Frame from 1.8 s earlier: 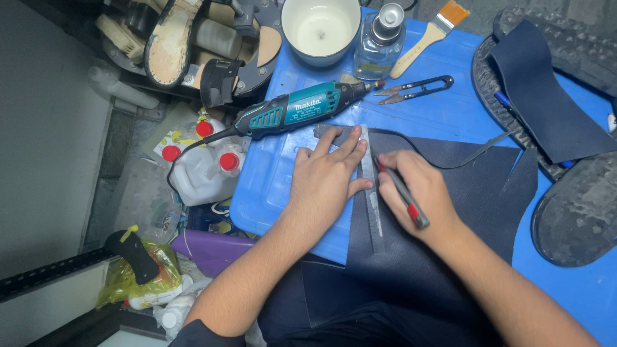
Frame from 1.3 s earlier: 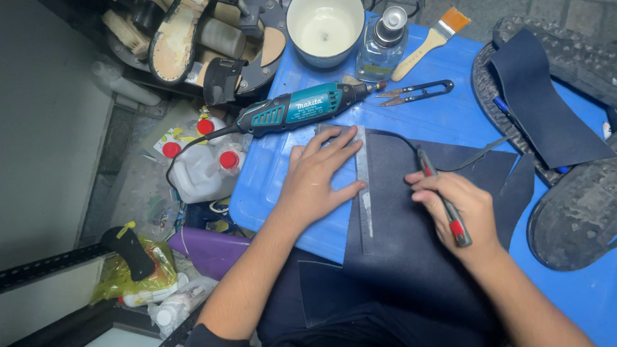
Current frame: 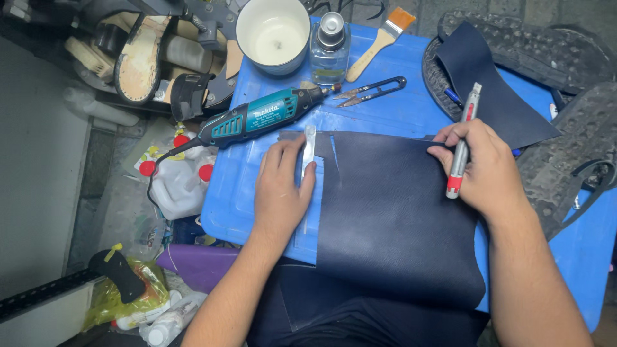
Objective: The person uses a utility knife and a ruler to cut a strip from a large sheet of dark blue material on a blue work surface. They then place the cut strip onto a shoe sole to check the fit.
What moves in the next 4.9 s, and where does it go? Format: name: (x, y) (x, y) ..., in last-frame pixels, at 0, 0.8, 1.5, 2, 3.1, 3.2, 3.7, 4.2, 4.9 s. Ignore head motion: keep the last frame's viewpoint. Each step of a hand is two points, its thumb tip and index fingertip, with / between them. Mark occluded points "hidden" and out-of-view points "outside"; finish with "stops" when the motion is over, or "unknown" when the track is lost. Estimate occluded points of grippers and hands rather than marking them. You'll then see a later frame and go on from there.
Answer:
grey and red utility knife: (463, 143) (494, 142) (482, 205) (473, 163) (470, 193) (466, 166) (475, 149) (546, 148) (461, 105)
metal ruler: (308, 169) (319, 221) (318, 156) (321, 151) (338, 183) (340, 176) (341, 170) (351, 168) (364, 161)
large dark blue leather sheet: (397, 222) (403, 232) (317, 202) (316, 178) (310, 175) stops
left hand: (312, 166)/(303, 136) (346, 238)/(314, 232) (330, 160)/(335, 152) (352, 141)/(350, 133) (358, 154)/(349, 147) (359, 151)/(351, 143) (359, 143)/(352, 128) (368, 146)/(357, 134) (381, 132)/(373, 122)
right hand: (430, 151)/(454, 140) (451, 151)/(482, 144) (438, 218)/(467, 200) (438, 163)/(468, 155) (453, 196)/(464, 184) (452, 174)/(461, 158) (450, 164)/(465, 148) (519, 158)/(542, 140) (421, 119)/(454, 98)

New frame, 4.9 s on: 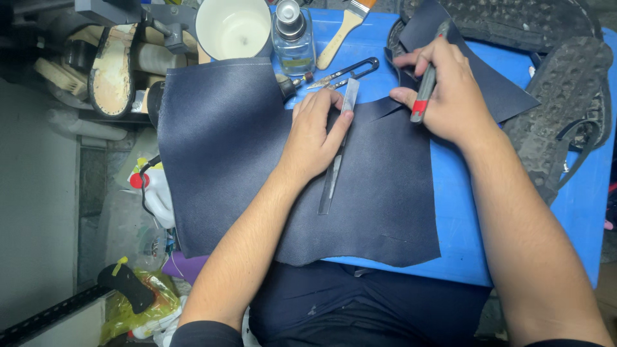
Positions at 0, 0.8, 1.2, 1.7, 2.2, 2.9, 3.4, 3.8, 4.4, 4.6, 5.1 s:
grey and red utility knife: (429, 75) (477, 76) (458, 97) (469, 68) (473, 82) (453, 148) (442, 167) (449, 164) (450, 209) (443, 215) (431, 224)
metal ruler: (338, 147) (344, 136) (336, 155) (360, 177) (362, 178) (367, 179) (376, 182) (377, 180) stops
left hand: (351, 114)/(342, 105) (339, 124)/(303, 84) (315, 180)/(289, 195) (360, 193)/(353, 160) (385, 140)/(378, 101) (367, 192)/(370, 132) (378, 195)/(378, 135) (378, 194)/(381, 141) (381, 201)/(380, 139) stops
right hand: (391, 95)/(421, 69) (416, 99)/(456, 91) (406, 120)/(442, 110) (417, 91)/(454, 69) (429, 84)/(468, 75) (416, 157)/(448, 148) (404, 176)/(435, 167) (413, 168)/(442, 162) (410, 221)/(443, 211) (405, 232)/(438, 224) (395, 245)/(428, 232)

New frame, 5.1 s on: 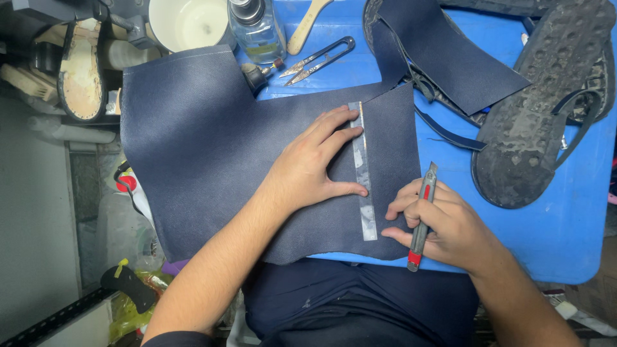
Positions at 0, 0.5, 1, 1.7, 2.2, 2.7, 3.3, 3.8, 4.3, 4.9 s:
grey and red utility knife: (421, 218) (414, 220) (411, 229) (410, 229) (410, 229) (425, 223) (418, 229) (473, 201) (411, 174) (392, 150)
left hand: (368, 196)/(361, 129) (366, 196)/(358, 128) (365, 197)/(358, 131) (366, 198)/(358, 129) (365, 200)/(359, 127) (364, 196)/(357, 123) (368, 212)/(359, 140) (368, 214)/(359, 139) (367, 217)/(357, 145) (367, 217)/(353, 138)
right hand: (384, 241)/(417, 227) (378, 246)/(403, 227) (376, 252)/(406, 235) (375, 251)/(401, 233) (375, 250)/(397, 235) (390, 233)/(417, 230) (385, 247)/(408, 233) (453, 205)/(459, 163) (391, 163)/(392, 144) (377, 140)/(381, 125)

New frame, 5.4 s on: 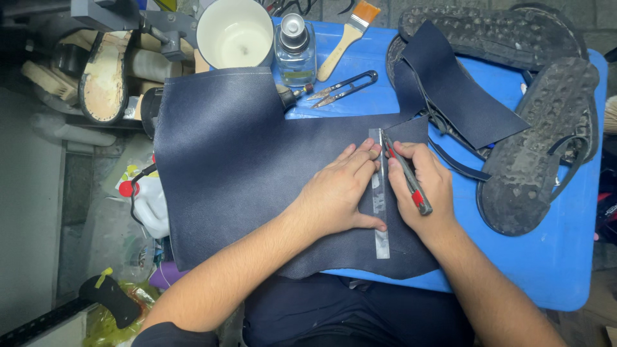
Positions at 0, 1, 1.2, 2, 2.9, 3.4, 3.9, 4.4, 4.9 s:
grey and red utility knife: (407, 174) (402, 197) (404, 213) (411, 267) (417, 312) (438, 237) (415, 169) (413, 171) (406, 193)
right hand: (393, 161)/(398, 151) (389, 184)/(395, 177) (390, 198)/(396, 189) (396, 250)/(400, 240) (399, 290)/(402, 274) (423, 222)/(427, 207) (401, 157)/(402, 146) (398, 158)/(401, 147) (392, 178)/(397, 169)

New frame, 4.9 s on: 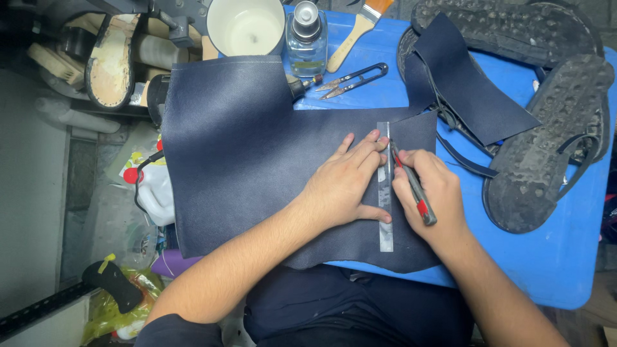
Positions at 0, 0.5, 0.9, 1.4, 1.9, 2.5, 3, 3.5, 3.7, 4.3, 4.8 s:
grey and red utility knife: (413, 185) (414, 263) (418, 296) (429, 301) (423, 162) (415, 176) (418, 292) (460, 254) (443, 235) (520, 235) (502, 231)
metal ruler: (385, 186) (384, 186) (385, 185) (387, 184) (386, 186) (384, 185) (382, 184) (377, 180) (373, 174) stops
dark blue leather strip: hidden hidden hidden hidden hidden hidden hidden (418, 180) (416, 182) (457, 198) (413, 183)
left hand: (388, 224)/(379, 161) (388, 223)/(379, 160) (389, 224)/(378, 159) (389, 221)/(381, 155) (390, 224)/(382, 159) (387, 222)/(380, 159) (386, 222)/(378, 156) (378, 216)/(384, 149) (379, 198)/(377, 142) (382, 190)/(381, 148) (411, 175)/(396, 135)
right hand: (399, 170)/(404, 161) (399, 246)/(405, 236) (399, 276)/(404, 264) (411, 284)/(416, 272) (410, 151)/(413, 139) (401, 160)/(406, 150) (398, 271)/(404, 263) (433, 239)/(449, 231) (406, 228)/(442, 226) (484, 226)/(504, 227) (458, 229)/(484, 229)

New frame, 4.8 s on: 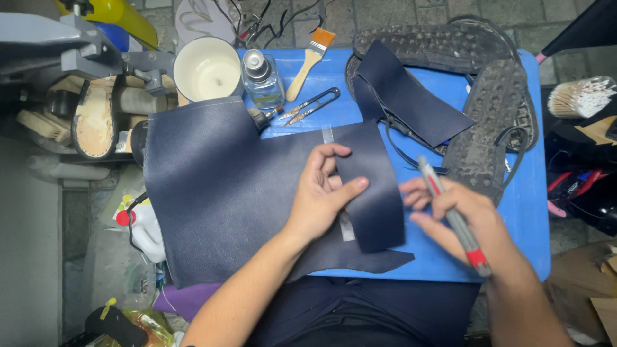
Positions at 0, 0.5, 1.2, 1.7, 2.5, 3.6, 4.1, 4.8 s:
grey and red utility knife: (453, 217) (446, 98) (416, 91) (440, 78) (391, 169) (401, 159) (410, 143) (407, 139)
dark blue leather strip: (370, 186) (341, 156) (336, 175) (333, 174) (339, 180) (355, 179) stops
dark blue curved leather strip: (409, 96) (403, 89) (394, 78) (408, 91) (357, 173) stops
left hand: (365, 179)/(348, 146) (315, 137)/(302, 105) (323, 133)/(330, 129) (320, 132)/(328, 122) (327, 139)/(319, 119) (333, 145)/(334, 127) (335, 147)/(336, 122) (336, 150)/(332, 130)
right hand: (417, 222)/(437, 218) (418, 109)/(447, 96) (389, 107)/(411, 80) (408, 81)/(432, 77) (367, 168)/(381, 155) (373, 149)/(391, 151) (379, 130)/(402, 127) (375, 128)/(399, 125)

